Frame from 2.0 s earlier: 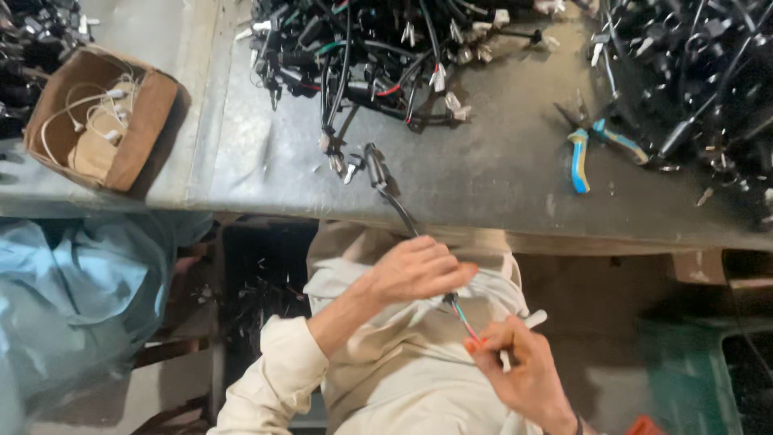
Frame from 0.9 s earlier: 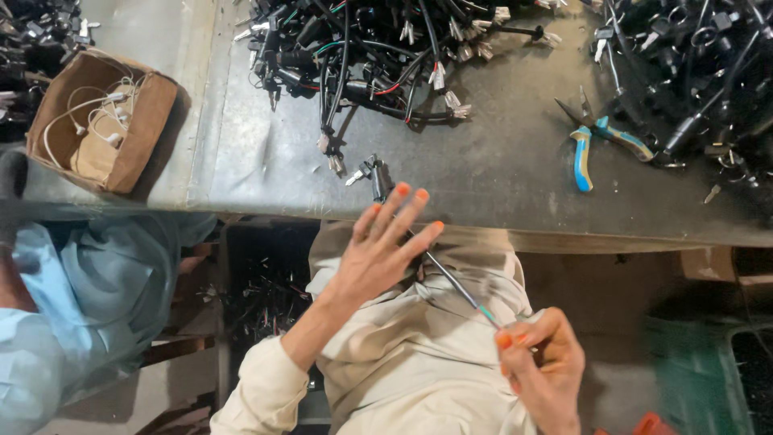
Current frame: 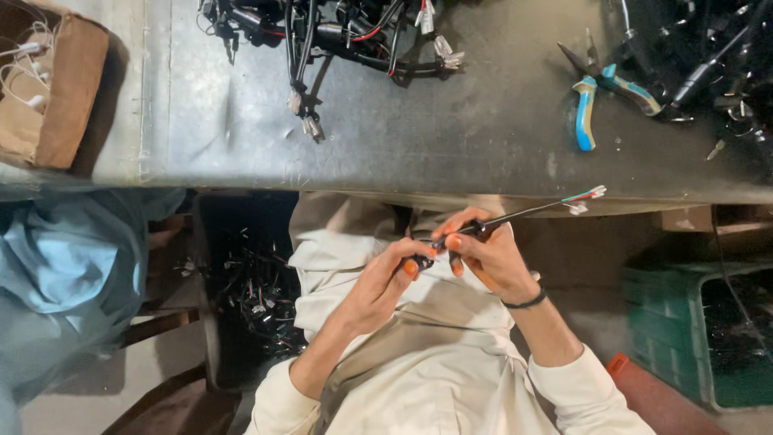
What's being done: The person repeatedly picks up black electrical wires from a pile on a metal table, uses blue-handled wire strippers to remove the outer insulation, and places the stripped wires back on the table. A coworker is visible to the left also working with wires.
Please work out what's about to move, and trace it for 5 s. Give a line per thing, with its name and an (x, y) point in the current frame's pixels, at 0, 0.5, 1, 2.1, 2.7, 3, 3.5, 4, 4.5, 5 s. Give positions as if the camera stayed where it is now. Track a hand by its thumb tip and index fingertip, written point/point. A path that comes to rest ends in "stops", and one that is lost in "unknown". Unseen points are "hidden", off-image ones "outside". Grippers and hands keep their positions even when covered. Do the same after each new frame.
blue-handled pliers: (595, 85) (595, 85) (595, 85) (595, 85) (595, 85) (591, 92) (444, 280) (457, 261) (447, 280) (452, 284)
black cable with key switch: (501, 219) (553, 250) (574, 278) (559, 193) (497, 244) (500, 208) (464, 187) (476, 196) (450, 178) (462, 185)
left hand: (415, 268)/(426, 257) (443, 263)/(437, 240) (435, 282)/(428, 260) (450, 251)/(450, 224) (434, 266)/(444, 232) (428, 278)/(415, 242) (407, 254)/(402, 234) (418, 275)/(412, 253) (407, 267)/(392, 243) (417, 272)/(401, 247)
right hand: (453, 239)/(452, 230) (469, 264)/(467, 249) (466, 288)/(469, 268) (466, 259)/(462, 248) (447, 256)/(444, 252) (554, 137)/(600, 123) (449, 309)/(444, 280) (444, 267)/(444, 245) (436, 287)/(441, 270) (438, 289)/(444, 270)

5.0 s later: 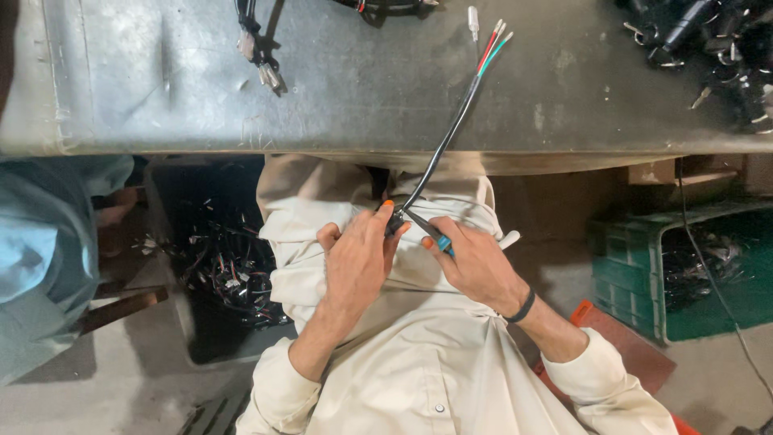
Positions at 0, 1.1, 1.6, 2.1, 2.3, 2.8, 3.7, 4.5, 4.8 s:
blue-handled pliers: (440, 239) (610, 8) stops
black cable with key switch: hidden outside (429, 154) (332, 168) (334, 163) (478, 168) (475, 175) (514, 246) (443, 136)
left hand: (405, 229)/(388, 204) outside (328, 190)/(348, 171) (383, 206)/(389, 192) (373, 222)/(388, 210) (383, 207)/(353, 168) (398, 231)/(405, 230) (402, 242)/(394, 221) (404, 194)/(405, 180)
right hand: (427, 244)/(432, 226) (553, 83)/(583, 61) (504, 154)/(497, 136) (407, 268)/(421, 263) (407, 252)/(429, 261) (454, 200)/(465, 165) (429, 207)/(417, 206) (418, 244)/(413, 231) (419, 207)/(409, 196)

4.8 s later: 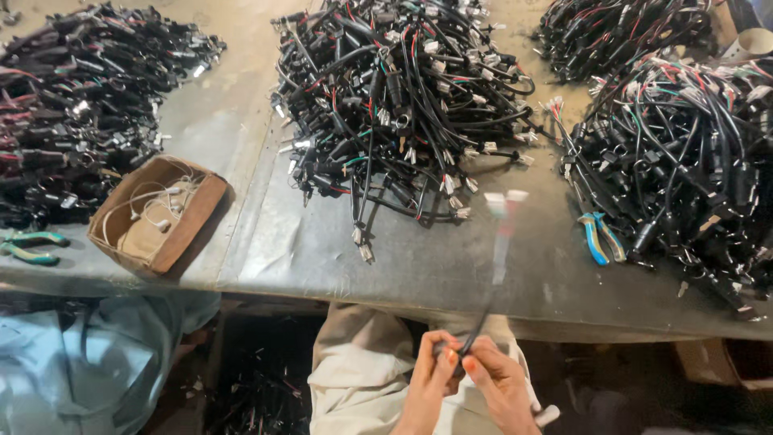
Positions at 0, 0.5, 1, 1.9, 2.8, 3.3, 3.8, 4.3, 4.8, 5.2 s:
blue-handled pliers: (594, 226) (594, 226) (586, 245) (455, 375) (448, 380) (445, 383) (452, 391) (461, 382) (563, 225) (565, 221)
black cable with key switch: (486, 308) (554, 386) (445, 270) (492, 331) (464, 306) (463, 309) (471, 314) (473, 314) hidden hidden
black cable with key switch: (371, 145) (371, 145) (371, 145) (371, 145) (371, 145) (371, 145) (371, 145) (371, 145) (371, 145) (355, 216)
left hand: (454, 354)/(455, 343) (451, 394)/(455, 354) (400, 356)/(388, 332) (415, 383)/(412, 364) (414, 372)/(400, 352) (411, 375)/(400, 351) (421, 377)/(406, 351) (425, 373)/(409, 351) (468, 199)/(458, 165) (357, 244)/(371, 240)
right hand: (468, 369)/(458, 358) (469, 382)/(465, 373) (577, 267)/(598, 260) (454, 376)/(449, 359) (446, 389)/(440, 362) (439, 391)/(441, 371) (444, 397)/(448, 379) (454, 388)/(458, 368) (528, 258)/(568, 237) (502, 304)/(511, 298)

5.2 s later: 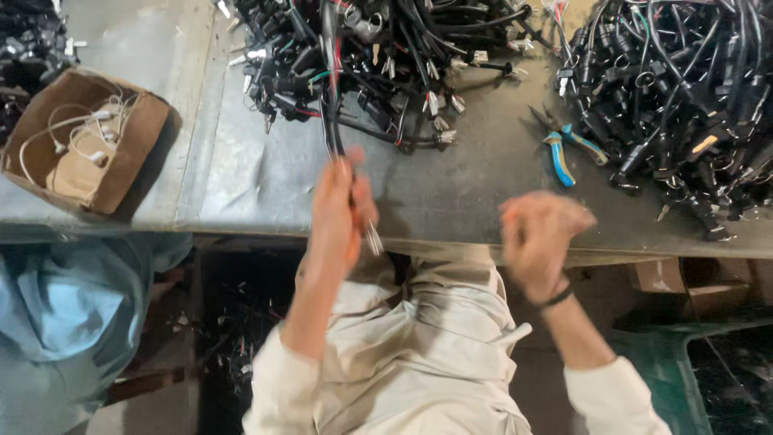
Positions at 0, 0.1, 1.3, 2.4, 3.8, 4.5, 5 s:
black cable with key switch: (335, 133) (347, 159) (438, 286) (538, 282) (538, 330) (528, 378) (531, 265)
left hand: (337, 167)/(353, 163) (349, 201)/(363, 197) (435, 283)/(457, 266) (452, 311)/(449, 289) (445, 318)/(448, 308) (431, 338)/(431, 324) (431, 310)/(436, 290)
right hand: (491, 226)/(500, 220) (454, 265)/(458, 259) (498, 330)/(514, 343) (468, 293)/(466, 290) (470, 330)/(462, 316) (458, 349)/(448, 331) (446, 321)/(440, 306)

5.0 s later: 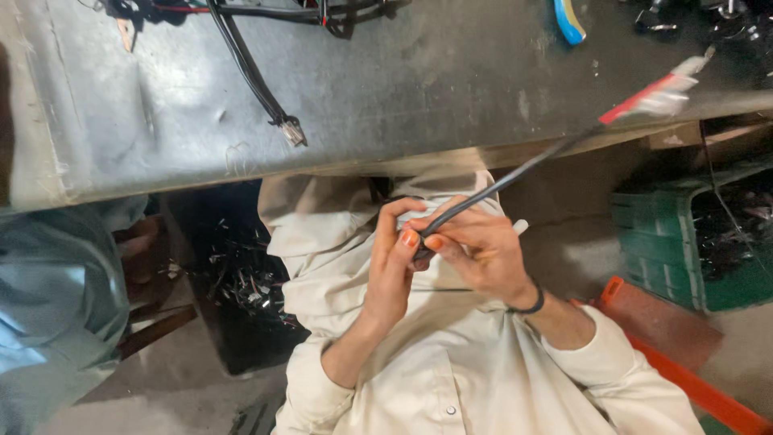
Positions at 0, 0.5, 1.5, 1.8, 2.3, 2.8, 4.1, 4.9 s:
blue-handled pliers: (568, 18) (568, 18) (459, 228) (424, 233) (429, 230) (422, 235) (461, 219) outside
black cable with key switch: (531, 164) (499, 196) (428, 114) (440, 138) (432, 142) (400, 120) (403, 111) outside
left hand: (413, 239)/(418, 210) (436, 246)/(420, 195) (388, 228)/(375, 202) (386, 241)/(378, 223) (394, 246)/(378, 222) (387, 228)/(366, 207) (409, 213)/(388, 192) outside
right hand: (433, 249)/(424, 232) (444, 235)/(440, 220) (473, 252)/(462, 223) (443, 251)/(439, 230) (432, 239)/(421, 210) (422, 242)/(420, 218) (461, 223)/(459, 198) (546, 38)/(591, 1)

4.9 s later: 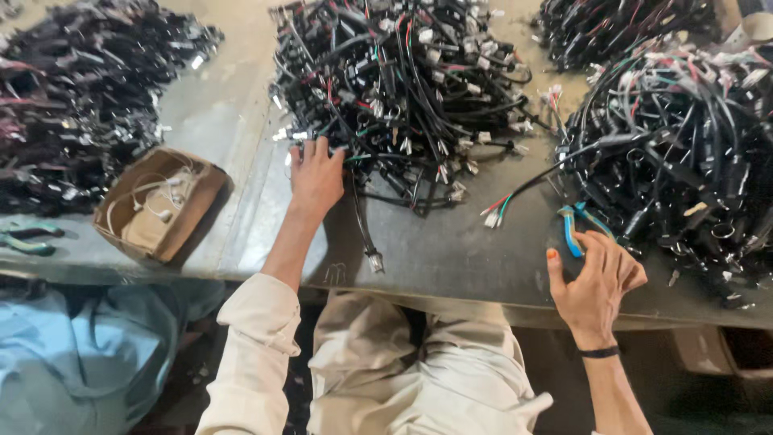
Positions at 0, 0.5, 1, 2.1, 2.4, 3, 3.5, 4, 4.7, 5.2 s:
black cable with key switch: hidden (372, 197) (454, 310) (380, 313) (410, 302) (490, 338) (476, 360) (447, 376) (529, 372) (506, 373)
left hand: (342, 164)/(339, 146) (344, 229)/(355, 244) (401, 357)/(398, 347) (380, 317)/(392, 295) (351, 302)/(344, 270) (428, 372)/(437, 358) (434, 370)/(427, 352) (435, 382)/(433, 364) (430, 374)/(427, 359) (418, 389)/(411, 368)
right hand: (550, 249)/(578, 234) (494, 316)/(493, 281) (493, 287)/(487, 272) (420, 367)/(446, 379) (481, 352)/(501, 353) (455, 355)/(453, 349) (454, 366)/(456, 356) (472, 383)/(459, 373) (463, 376)/(457, 367) (442, 376)/(439, 362)

